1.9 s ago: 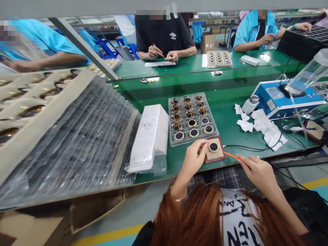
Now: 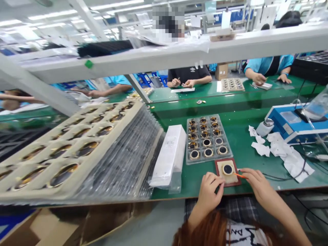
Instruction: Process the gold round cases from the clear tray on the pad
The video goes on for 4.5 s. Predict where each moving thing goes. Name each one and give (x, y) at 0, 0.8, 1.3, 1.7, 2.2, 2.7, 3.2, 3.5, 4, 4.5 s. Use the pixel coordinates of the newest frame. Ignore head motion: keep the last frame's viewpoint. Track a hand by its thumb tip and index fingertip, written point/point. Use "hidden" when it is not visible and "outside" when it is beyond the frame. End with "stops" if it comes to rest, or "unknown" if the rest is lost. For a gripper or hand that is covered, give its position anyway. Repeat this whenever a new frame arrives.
orange stick tool: (242, 176) (221, 139) (222, 130) (218, 131) (228, 130) (241, 162) (240, 167) (236, 162) (233, 158) (245, 158)
gold round case: (216, 132) (216, 132) (216, 132) (215, 132) (214, 138) (214, 160) (209, 161) (209, 160) (211, 162) (217, 156)
left hand: (221, 183)/(225, 183) (227, 178)/(224, 182) (220, 183)/(222, 182) (217, 185)/(223, 183) (205, 169)/(207, 162) (210, 165)/(209, 157) (207, 163)/(203, 156) (207, 163)/(202, 155) (211, 167)/(205, 156) (214, 167)/(206, 154)
right hand: (248, 178)/(239, 177) (220, 145)/(218, 138) (220, 134)/(218, 135) (217, 132)/(216, 134) (216, 135)/(215, 134) (221, 156)/(219, 154) (217, 161)/(216, 159) (214, 161)/(214, 159) (212, 158)/(214, 160) (220, 155)/(222, 156)

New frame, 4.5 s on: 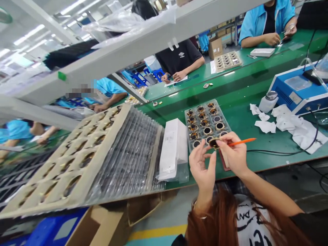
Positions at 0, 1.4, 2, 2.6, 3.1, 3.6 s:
orange stick tool: (241, 142) (247, 128) (257, 136) stops
gold round case: (214, 143) (217, 154) (233, 170) (228, 156) (231, 152) (231, 152)
left hand: (213, 154)/(203, 143) (217, 153)/(219, 152) (227, 171)/(233, 169) (230, 165)/(232, 162) (228, 166)/(236, 160) (222, 166)/(226, 167)
right hand: (217, 142)/(219, 143) (246, 130)/(247, 129) (233, 171)/(239, 169) (230, 163)/(228, 154) (233, 156)/(226, 152) (234, 156)/(228, 155)

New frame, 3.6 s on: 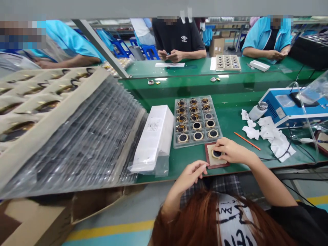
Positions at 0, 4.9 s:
gold round case: (217, 152) (209, 149)

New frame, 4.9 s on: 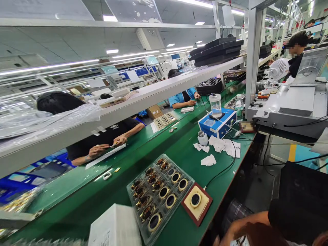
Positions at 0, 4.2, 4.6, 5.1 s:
orange stick tool: hidden (201, 194) (173, 167) (170, 159)
gold round case: (195, 199) (199, 197) (173, 170) (171, 171)

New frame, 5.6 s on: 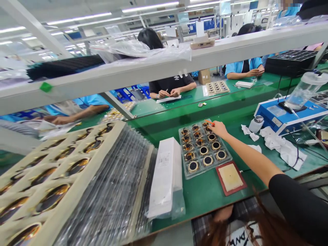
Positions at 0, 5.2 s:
orange stick tool: (209, 125) (252, 155)
gold round case: (208, 128) (231, 184)
right hand: (209, 127)/(211, 128) (229, 197)/(226, 181)

